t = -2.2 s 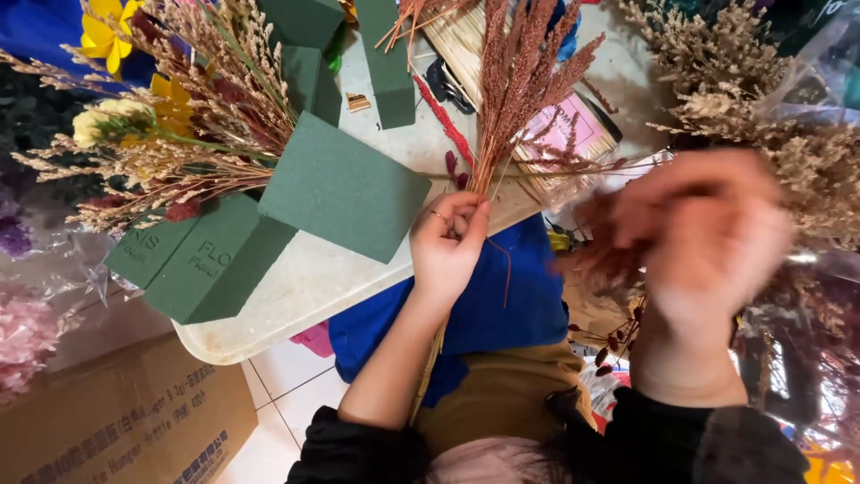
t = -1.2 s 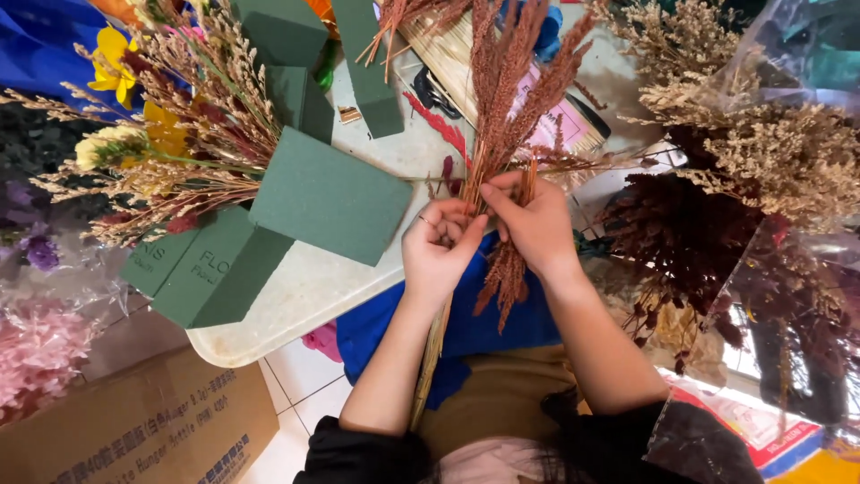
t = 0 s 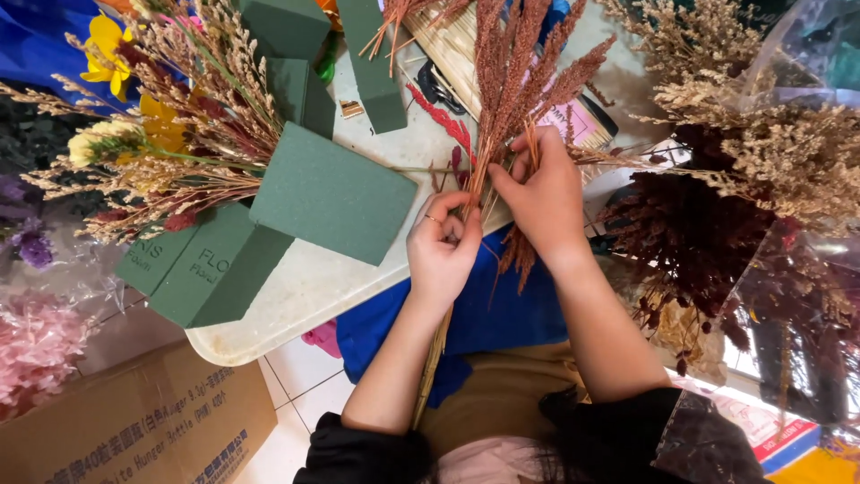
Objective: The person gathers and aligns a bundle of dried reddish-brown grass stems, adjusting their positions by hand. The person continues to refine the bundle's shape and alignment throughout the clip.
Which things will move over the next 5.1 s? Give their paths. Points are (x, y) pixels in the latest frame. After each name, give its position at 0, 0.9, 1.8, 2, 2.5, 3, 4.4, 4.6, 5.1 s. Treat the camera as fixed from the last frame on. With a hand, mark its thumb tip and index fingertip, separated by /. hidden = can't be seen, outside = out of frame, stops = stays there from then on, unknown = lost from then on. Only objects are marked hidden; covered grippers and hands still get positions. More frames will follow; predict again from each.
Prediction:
long bundle of reddish-brown dried grass: (485, 152) (486, 153) (482, 155) (485, 157) (490, 158) (484, 159) (491, 157) (493, 158) (510, 168)
short bunch of reddish-brown grass tips: (521, 226) (520, 232) (518, 230) (518, 244) (532, 254) (589, 212) (580, 264) (533, 242) (536, 242)
bright red dried sprig: (442, 118) (442, 118) (442, 118) (442, 118) (442, 118) (442, 118) (442, 118) (442, 118) (491, 101)
left hand: (473, 212)/(472, 200) (473, 211)/(476, 204) (478, 206)/(476, 192) (480, 206)/(479, 196) (478, 208)/(480, 199) (481, 210)/(483, 205) (487, 219)/(475, 179) (495, 207)/(478, 176) (521, 242)/(490, 190)
right hand: (495, 171)/(508, 160) (495, 174)/(505, 174) (498, 186)/(505, 189) (503, 190)/(510, 209) (498, 197)/(504, 196) (501, 211)/(490, 201) (553, 174)/(547, 173) (506, 163)/(501, 160) (508, 169)/(511, 167)

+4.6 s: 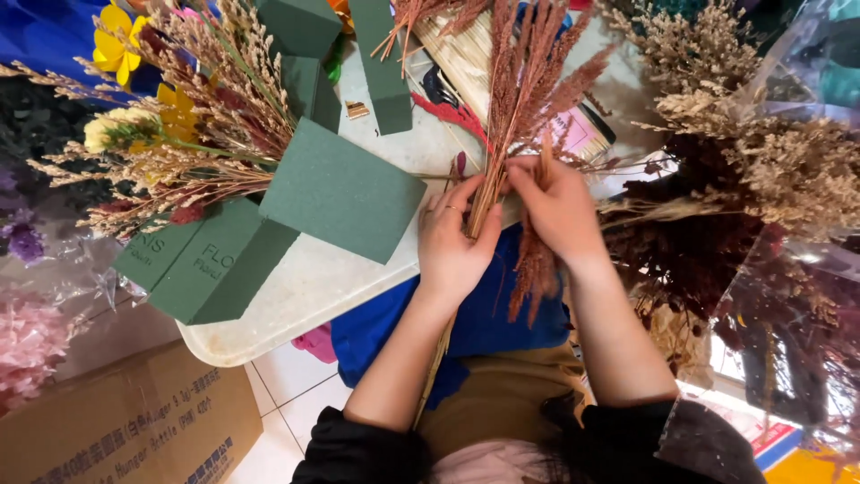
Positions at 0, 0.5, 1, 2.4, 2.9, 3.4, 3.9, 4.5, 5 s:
long bundle of reddish-brown dried grass: (499, 159) (515, 168) (524, 165) (534, 173) (543, 173) (530, 152) (517, 152) stops
short bunch of reddish-brown grass tips: (536, 242) (539, 242) (546, 243) (559, 251) (560, 248) (568, 237) (545, 257) (563, 243) (549, 239)
bright red dried sprig: (454, 118) (501, 102) (488, 130) (481, 128) (488, 131) (510, 140) stops
left hand: (500, 206)/(484, 176) (527, 241)/(496, 190) (501, 191)/(492, 170) (508, 186)/(504, 178) (503, 186)/(501, 180) (512, 189)/(513, 182) (505, 192)/(506, 186) (507, 196)/(518, 197) (509, 197)/(518, 198)
right hand: (512, 164)/(506, 160) (512, 171)/(515, 169) (527, 177)/(526, 164) (539, 184)/(534, 182) (550, 178)/(546, 172) (546, 176)/(559, 149) (514, 206)/(521, 201) (540, 185)/(552, 163) (533, 173)/(542, 177)

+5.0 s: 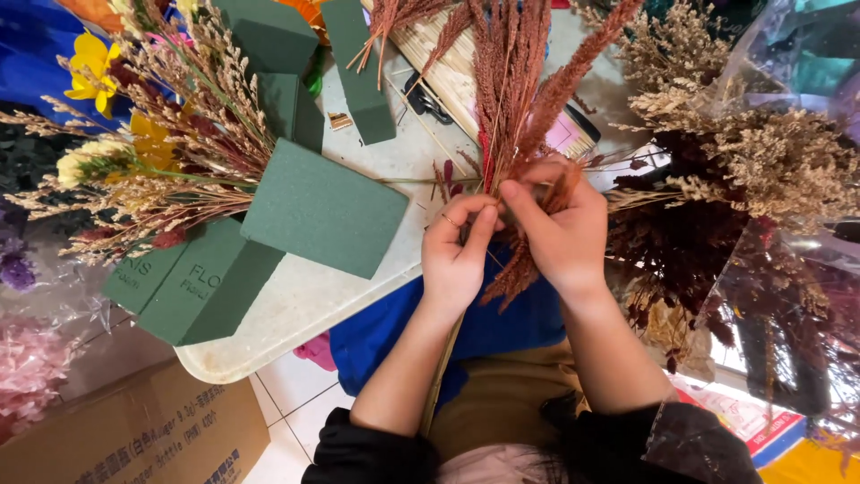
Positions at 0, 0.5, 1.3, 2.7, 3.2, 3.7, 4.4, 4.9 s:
long bundle of reddish-brown dried grass: (500, 161) (478, 161) (474, 166) (485, 157) (500, 168) (513, 171) (516, 171) (522, 172)
short bunch of reddish-brown grass tips: (532, 245) (546, 272) (568, 215) (528, 246) (527, 239) (539, 244) stops
bright red dried sprig: (484, 151) (470, 150) (465, 150) (475, 127) (462, 134) (442, 139) stops
left hand: (491, 204)/(500, 205) (464, 197)/(470, 191) (473, 212)/(480, 202) (478, 192)/(469, 194) (470, 188)/(429, 158) (498, 191)/(493, 191) (480, 187)/(478, 192) (475, 189)/(479, 189)
right hand: (513, 179)/(522, 183) (500, 220)/(517, 219) (490, 205)/(490, 196) (488, 186)/(498, 175) (507, 183)/(510, 173) (516, 190)/(515, 177) (522, 191)/(522, 180) (525, 194)/(527, 182)

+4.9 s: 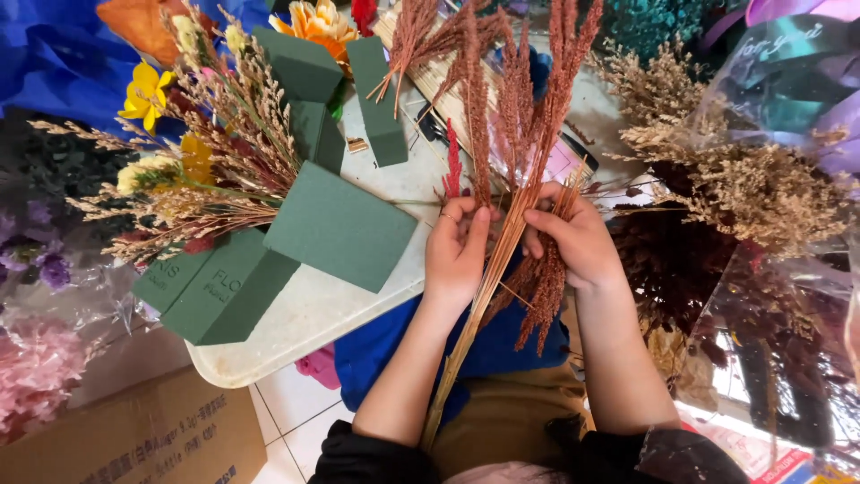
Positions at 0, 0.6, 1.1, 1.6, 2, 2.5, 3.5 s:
long bundle of reddish-brown dried grass: (524, 195) (515, 200) (507, 203) (506, 192) (514, 198) (517, 206) (548, 246)
short bunch of reddish-brown grass tips: (546, 266) (542, 271) (542, 280) (594, 358) (605, 399) hidden hidden
clear cellophane flower wrap: (766, 339) (766, 339) (766, 339) (766, 339) (766, 339) (766, 339) outside
left hand: (481, 210)/(485, 210) (498, 232)/(485, 224) (499, 226)/(484, 220) (479, 221)/(475, 212) (480, 226)/(475, 215) (478, 230)/(477, 221) (759, 383)/(829, 357)
right hand: (528, 217)/(530, 206) (526, 217)/(528, 205) (515, 233)/(516, 221) (548, 322)/(539, 303) (538, 381)/(534, 346) (719, 419)/(730, 395) (809, 361)/(859, 355)

